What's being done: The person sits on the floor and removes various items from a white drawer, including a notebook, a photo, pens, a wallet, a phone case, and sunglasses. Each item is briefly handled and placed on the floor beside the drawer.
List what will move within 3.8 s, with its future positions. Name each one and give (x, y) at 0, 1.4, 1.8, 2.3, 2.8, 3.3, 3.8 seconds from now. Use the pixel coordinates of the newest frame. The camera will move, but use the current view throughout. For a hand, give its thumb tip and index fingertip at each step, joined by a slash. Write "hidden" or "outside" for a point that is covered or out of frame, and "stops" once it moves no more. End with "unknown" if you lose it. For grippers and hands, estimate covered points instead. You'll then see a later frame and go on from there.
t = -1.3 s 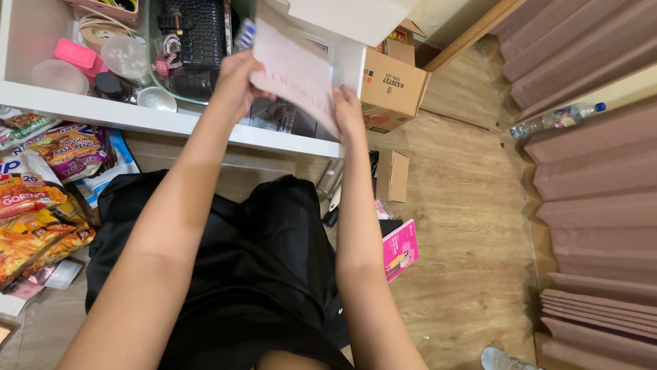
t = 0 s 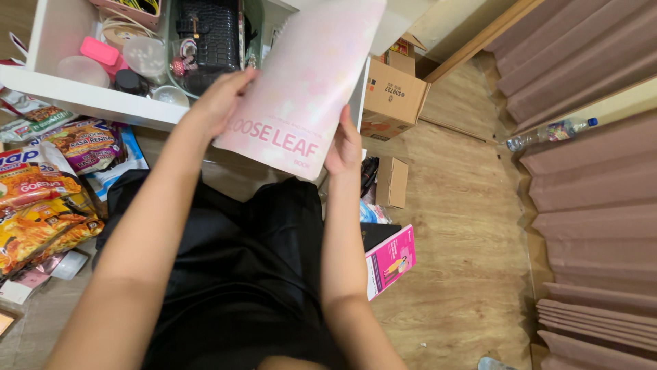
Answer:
pink loose leaf notebook: (303, 87) (225, 75) (228, 74) (275, 82) (251, 90) (233, 104) (272, 109)
left hand: (251, 74)/(264, 82) (172, 67)/(199, 56) (175, 72)/(202, 62) (229, 73)/(252, 75) (201, 92)/(228, 89) (237, 114)/(260, 117) (235, 97)/(247, 103)
right hand: (349, 109)/(325, 94) (321, 110)/(301, 99) (321, 110)/(300, 99) (344, 104)/(326, 92) (328, 102)/(310, 95) (304, 95)/(294, 101) (285, 120)/(286, 89)

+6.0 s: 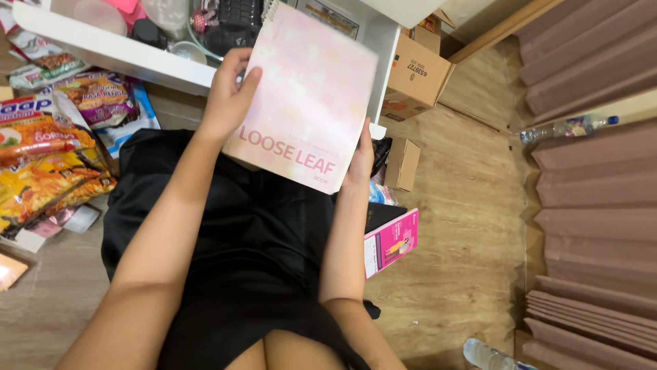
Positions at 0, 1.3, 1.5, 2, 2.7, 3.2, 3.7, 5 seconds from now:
pink loose leaf notebook: (306, 100) (388, 201) (388, 211) (374, 207) (399, 211) stops
laminated photo with white border: (333, 17) (333, 17) (333, 17) (333, 17) (333, 17) (333, 17) (382, 44) outside
left hand: (262, 68)/(260, 52) (369, 188)/(375, 175) (352, 206)/(362, 198) (354, 207)/(360, 183) (353, 101)/(361, 95) (300, 86)/(294, 79) (300, 84)/(293, 80) (275, 38)/(283, 30)
right hand: (368, 121)/(346, 106) (413, 232)/(427, 224) (408, 239)/(421, 233) (402, 235)/(414, 234) (409, 155)/(413, 143) (324, 91)/(341, 73) (328, 89)/(344, 81) (352, 66)/(344, 61)

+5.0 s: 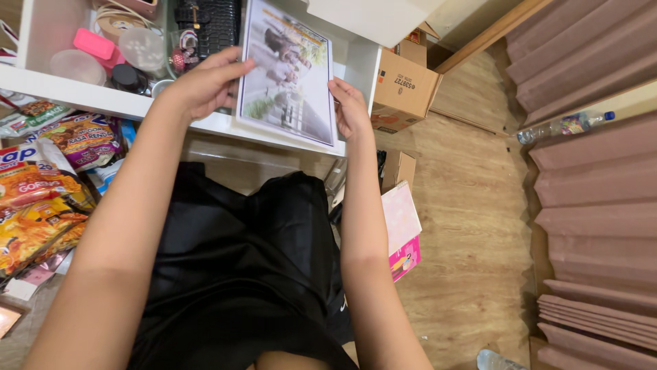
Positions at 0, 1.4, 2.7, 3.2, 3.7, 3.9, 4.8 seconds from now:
laminated photo with white border: (287, 74) (270, 70) (282, 81) (392, 163) (392, 185) (394, 195) (392, 209)
left hand: (247, 68)/(256, 58) (162, 30)/(203, 20) (194, 50)/(215, 31) (351, 145)/(373, 146) (375, 207)/(379, 195) (358, 213)/(367, 191) (358, 212)/(362, 207)
right hand: (331, 84)/(323, 79) (372, 79)/(350, 66) (371, 94)/(356, 78) (395, 216)/(403, 197) (372, 240)/(375, 228) (377, 249)/(381, 234) (392, 234)/(406, 228)

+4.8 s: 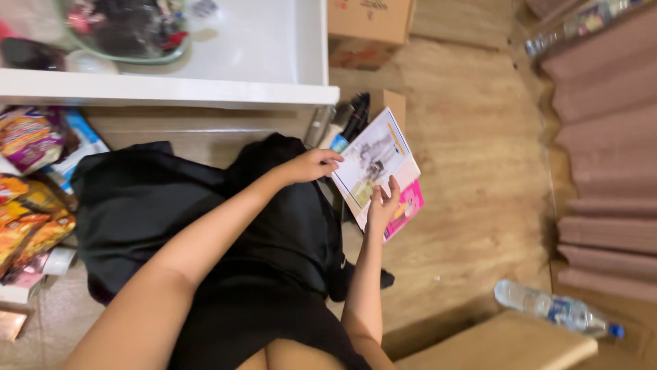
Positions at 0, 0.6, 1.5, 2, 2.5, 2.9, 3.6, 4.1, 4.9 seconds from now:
blue and clear toothbrush: (185, 12) (185, 12) (185, 12) (179, 32) (213, 24) (173, 19) (189, 29) (298, 73) (355, 127)
left hand: (334, 169)/(339, 163) outside (36, 19)/outside (65, 28)/(63, 19) (83, 35)/(72, 18) (87, 34)/(77, 15) (108, 70)/(112, 56) (268, 141)/(267, 127) (323, 177)/(325, 167)
right hand: (376, 186)/(391, 177) (220, 60)/(217, 42) (190, 24)/(204, 1) (202, 6)/(206, 8) (279, 12)/(273, 17) (242, 0)/outside outside (279, 123)/(287, 98) (331, 170)/(342, 149)

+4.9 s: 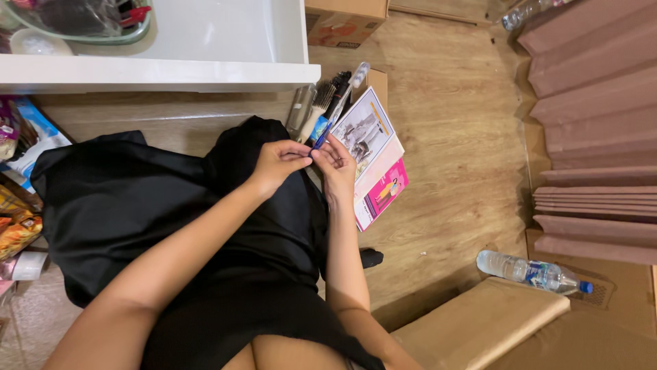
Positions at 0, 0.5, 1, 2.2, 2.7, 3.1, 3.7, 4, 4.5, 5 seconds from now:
blue and clear toothbrush: (338, 110) (330, 115) (297, 119) (291, 112) hidden hidden hidden hidden hidden hidden
red pen: (135, 15) (135, 15) (135, 15) (135, 15) (135, 15) (143, 27) (159, 3) outside outside (158, 19)
left hand: (308, 162)/(308, 151) (307, 166)/(308, 158) (295, 153)/(294, 145) (273, 137)/(278, 120) outside outside (91, 1)/outside (109, 8)/outside (98, 11)/outside (79, 28)/(87, 10)
right hand: (315, 154)/(325, 133) (312, 161)/(321, 140) (299, 146)/(299, 135) (292, 137)/(293, 122) (177, 28)/(166, 6) (164, 25)/(157, 13) outside outside outside (223, 29)/(220, 12)

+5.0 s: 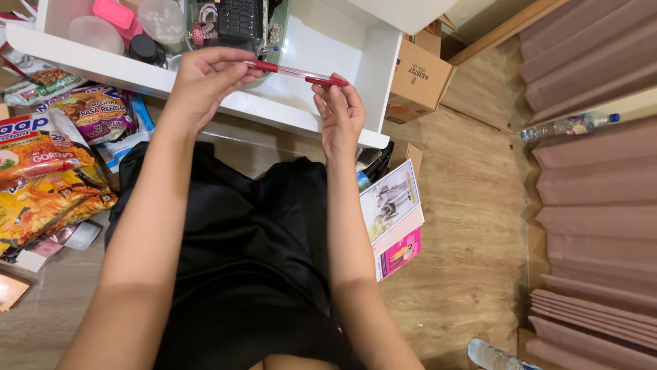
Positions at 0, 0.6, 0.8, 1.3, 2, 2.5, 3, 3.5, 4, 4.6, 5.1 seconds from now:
red pen: (296, 73) (329, 83) (319, 68) (326, 72) (413, 152) (359, 153) (350, 152) (277, 140) stops
gray-green pen: hidden hidden hidden hidden hidden hidden hidden hidden hidden (263, 49) (277, 35)
left hand: (243, 68)/(251, 56) (278, 109)/(280, 98) (289, 125)/(289, 113) (300, 122)/(306, 107) (390, 178)/(399, 164) (350, 177)/(356, 164) (347, 174)/(352, 160) (362, 167)/(368, 153) (278, 55)/(285, 43) (227, 53)/(232, 40) (227, 48)/(229, 34)
right hand: (335, 89)/(335, 76) (332, 92)/(334, 77) (316, 93)/(317, 78) (322, 99)/(323, 84) (407, 169)/(411, 160) (360, 171)/(362, 162) (353, 169)/(355, 160) (370, 162)/(371, 152) (332, 105)/(329, 89) (273, 58)/(271, 42) (298, 30)/(299, 23)

